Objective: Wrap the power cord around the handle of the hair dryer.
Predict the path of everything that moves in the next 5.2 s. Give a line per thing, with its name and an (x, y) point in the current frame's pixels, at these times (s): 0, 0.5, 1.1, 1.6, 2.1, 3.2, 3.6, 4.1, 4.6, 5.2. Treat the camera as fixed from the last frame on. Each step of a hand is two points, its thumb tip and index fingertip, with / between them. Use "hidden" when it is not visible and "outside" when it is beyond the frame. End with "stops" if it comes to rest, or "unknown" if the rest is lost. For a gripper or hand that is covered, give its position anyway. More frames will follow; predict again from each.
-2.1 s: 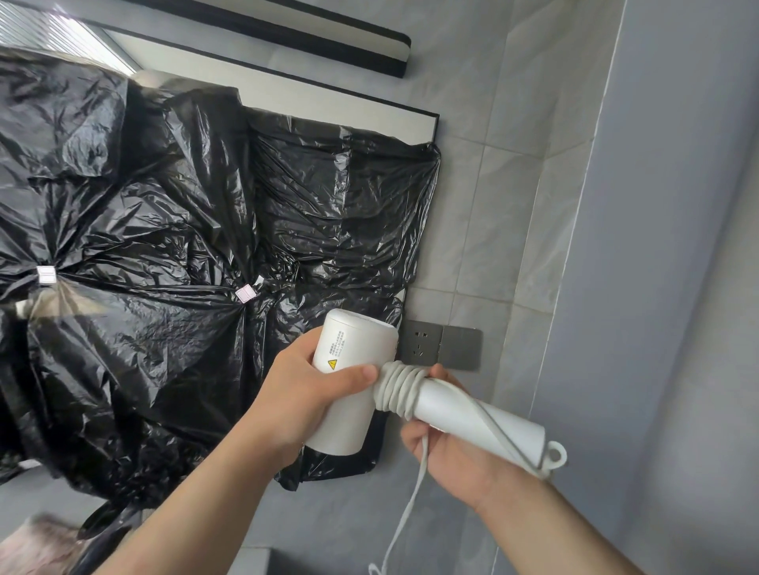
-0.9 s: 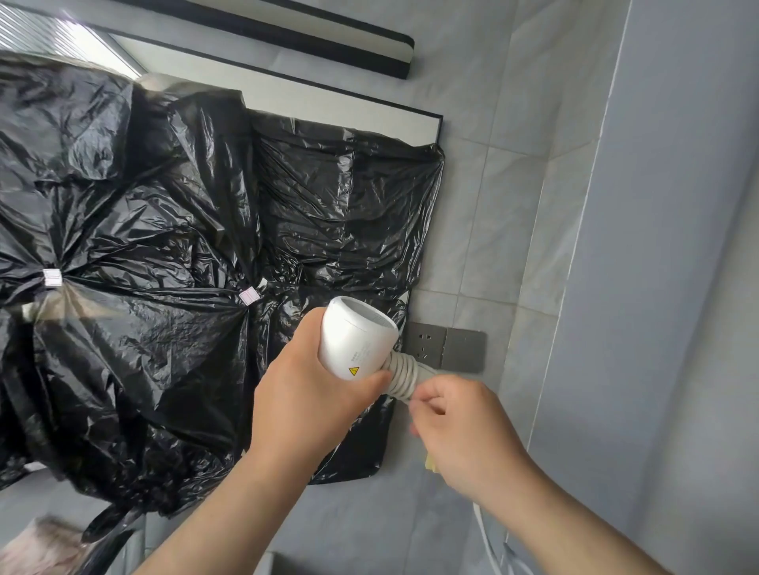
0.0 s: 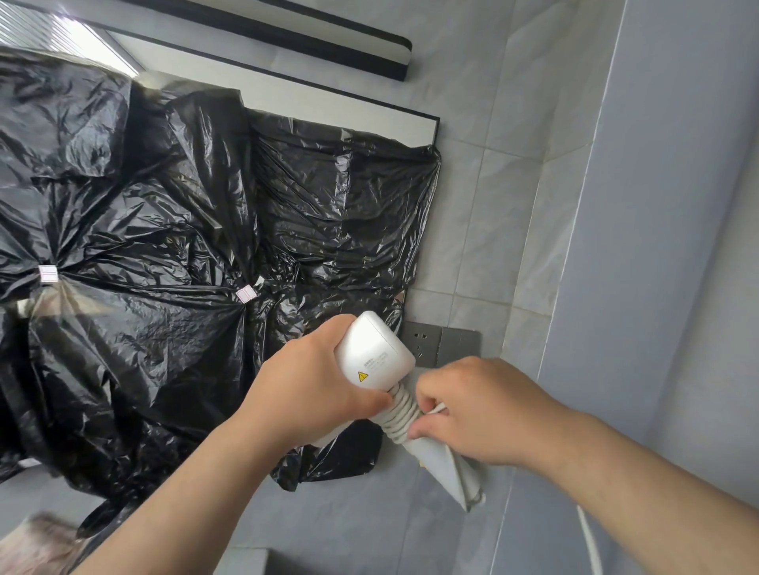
white hair dryer with power cord: (391, 403) (383, 401) (388, 395) (386, 374) (369, 361) (378, 421) (387, 450) (374, 459) (385, 426) (391, 439)
left hand: (392, 398)/(367, 341) (380, 389)/(367, 356) (374, 383)/(374, 354) (370, 363)/(358, 352) (360, 352)/(322, 330) (370, 413)/(363, 360) (380, 438)/(375, 386) (363, 444)/(365, 402) (422, 489)/(364, 323) (373, 464)/(401, 395)
right hand: (396, 418)/(424, 402) (402, 405)/(421, 402) (438, 374)/(430, 380) (414, 387)/(424, 380) (393, 404)/(389, 435) (406, 436)/(425, 427) (405, 434)/(410, 456) (400, 486)/(383, 478) (411, 440)/(385, 436) (409, 433)/(389, 428)

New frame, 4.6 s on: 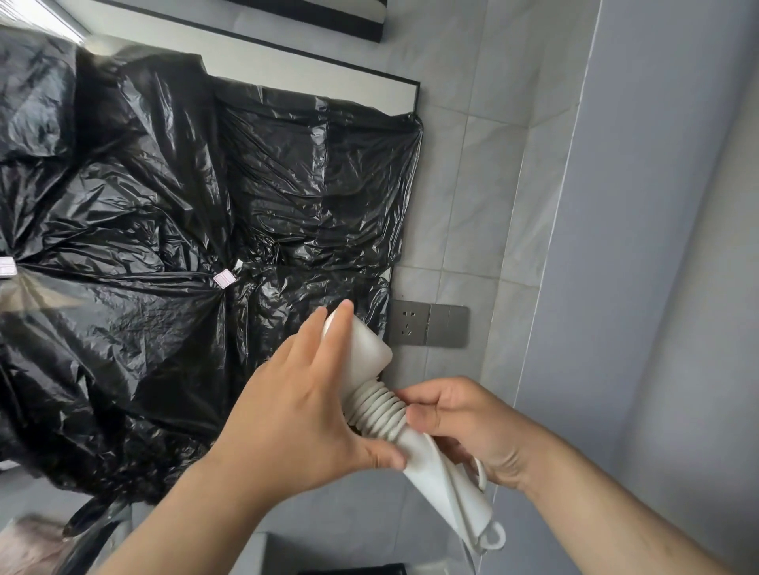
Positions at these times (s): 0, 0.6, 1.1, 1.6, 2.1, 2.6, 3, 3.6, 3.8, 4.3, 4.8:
white hair dryer with power cord: (372, 405) (379, 418) (381, 396) (374, 408) (366, 400) (359, 380) (345, 357) (379, 395) (383, 398) (379, 397) (372, 377)
left hand: (412, 467)/(346, 300) (362, 444)/(388, 373) (387, 410)/(399, 348) (380, 431)/(401, 351) (387, 428)/(388, 363) (377, 408)/(372, 344) (361, 384)/(355, 329) (359, 424)/(379, 364) (359, 429)/(388, 368) (357, 431)/(366, 344) (407, 411)/(351, 295)
right hand: (400, 418)/(374, 416) (397, 412)/(377, 407) (430, 399)/(412, 391) (423, 415)/(422, 415) (404, 412)/(397, 430) (408, 415)/(398, 411) (436, 436)/(414, 418) (417, 383)/(439, 396) (423, 366)/(432, 383) (411, 370)/(422, 397) (423, 367)/(428, 391)

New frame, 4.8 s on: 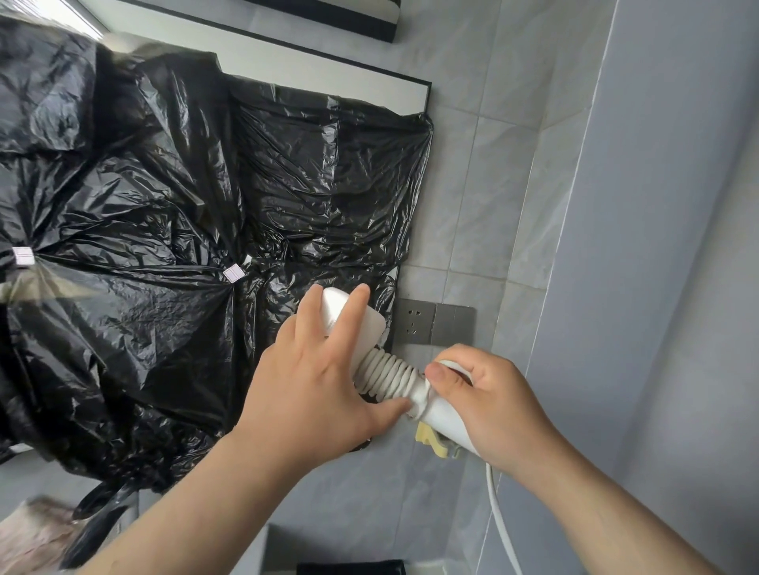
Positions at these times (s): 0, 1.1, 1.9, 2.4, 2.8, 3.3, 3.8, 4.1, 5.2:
white hair dryer with power cord: (377, 373) (385, 395) (376, 377) (373, 379) (355, 383) (372, 379) (375, 399) (380, 391) (440, 431)
left hand: (411, 407)/(358, 292) (391, 396)/(335, 307) (364, 355)/(348, 304) (360, 357)/(333, 341) (348, 362)/(305, 329) (365, 368)/(311, 293) (373, 376)/(336, 313) (372, 367)/(339, 323) (425, 415)/(383, 400)
right hand: (427, 365)/(432, 389) (420, 369)/(437, 401) (432, 378)/(416, 366) (409, 414)/(411, 420) (397, 442)/(408, 462) (404, 406)/(407, 383) (400, 431)/(404, 387) (412, 408)/(418, 390) (487, 451)/(487, 436)

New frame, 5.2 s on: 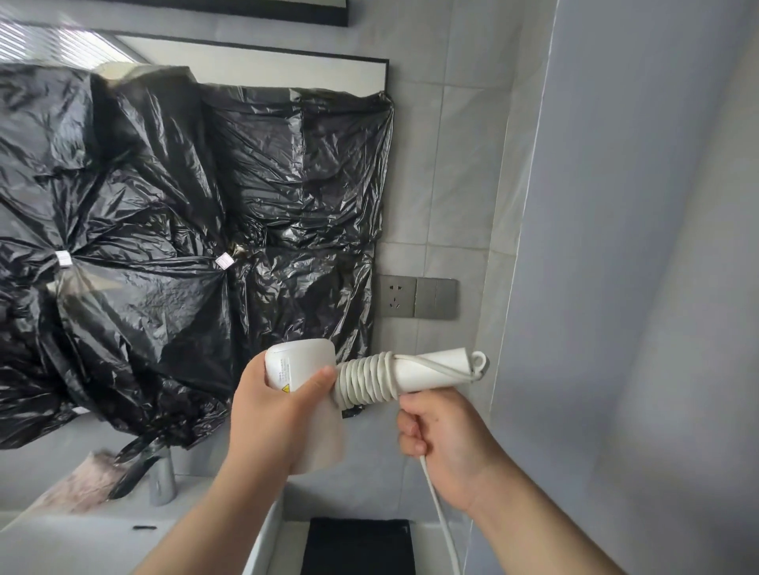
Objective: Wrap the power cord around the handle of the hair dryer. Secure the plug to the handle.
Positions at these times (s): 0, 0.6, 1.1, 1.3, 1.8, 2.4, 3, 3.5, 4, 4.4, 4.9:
white hair dryer with power cord: (352, 383) (363, 471) (353, 493) (353, 500) (324, 574) outside outside outside outside outside outside
left hand: (335, 368)/(310, 358) (356, 472)/(283, 426) (341, 482)/(289, 410) (339, 486)/(296, 419) (304, 563)/(301, 526) outside outside outside outside outside outside
right hand: (395, 401)/(392, 386) (404, 504)/(398, 514) (404, 513)/(396, 514) (395, 513)/(393, 508) (371, 532)/(371, 530) outside outside outside outside outside outside

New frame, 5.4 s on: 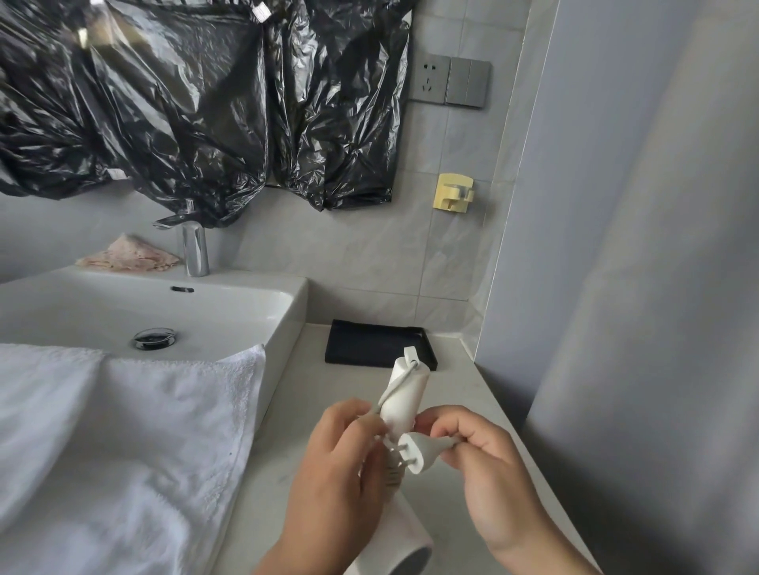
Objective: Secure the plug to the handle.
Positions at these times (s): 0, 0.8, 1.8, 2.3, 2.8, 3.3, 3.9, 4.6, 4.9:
white hair dryer with power cord: (390, 467) (392, 476) (391, 485) (388, 483) (391, 479) (391, 478) (399, 476) (410, 480) (413, 480)
left hand: (376, 441)/(388, 424) (386, 454)/(378, 442) (381, 465)/(372, 447) (380, 498)/(373, 469) (372, 499)/(387, 474) (377, 497)/(382, 500) (363, 508)/(364, 512) (354, 514)/(351, 532) (378, 491)/(351, 529)
right hand: (442, 460)/(419, 456) (429, 425)/(445, 460) (398, 450)/(422, 466) (394, 476)/(400, 461) (388, 459)/(396, 410) (385, 442)/(385, 419) (414, 433)/(408, 420) (424, 423)/(416, 417) (433, 421)/(429, 429)

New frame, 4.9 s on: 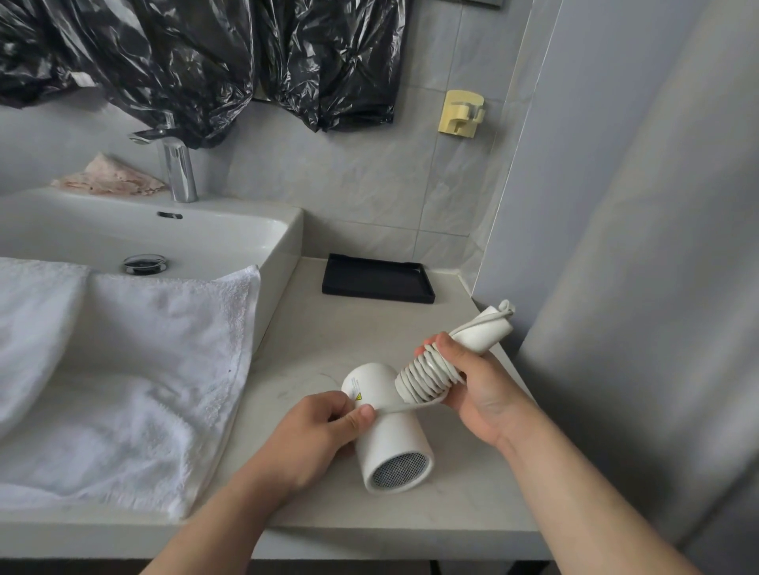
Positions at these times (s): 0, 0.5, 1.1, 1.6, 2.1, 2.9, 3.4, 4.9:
white hair dryer with power cord: (410, 392) (414, 393) (417, 394) (416, 393) (423, 391) (426, 395) (428, 400) (399, 188)
left hand: (376, 401)/(349, 435) (364, 416)/(351, 451) (367, 416)/(353, 449) (365, 424)/(352, 454) (363, 414)/(354, 440) (354, 416)/(350, 429) (373, 402)/(346, 429) (387, 210)/(384, 218)
right hand: (432, 339)/(428, 347) (440, 348)/(435, 349) (438, 358)/(439, 352) (437, 336)/(435, 348) (451, 341)/(444, 354) (446, 354)/(448, 364) (455, 358)/(454, 369) (397, 189)/(392, 208)

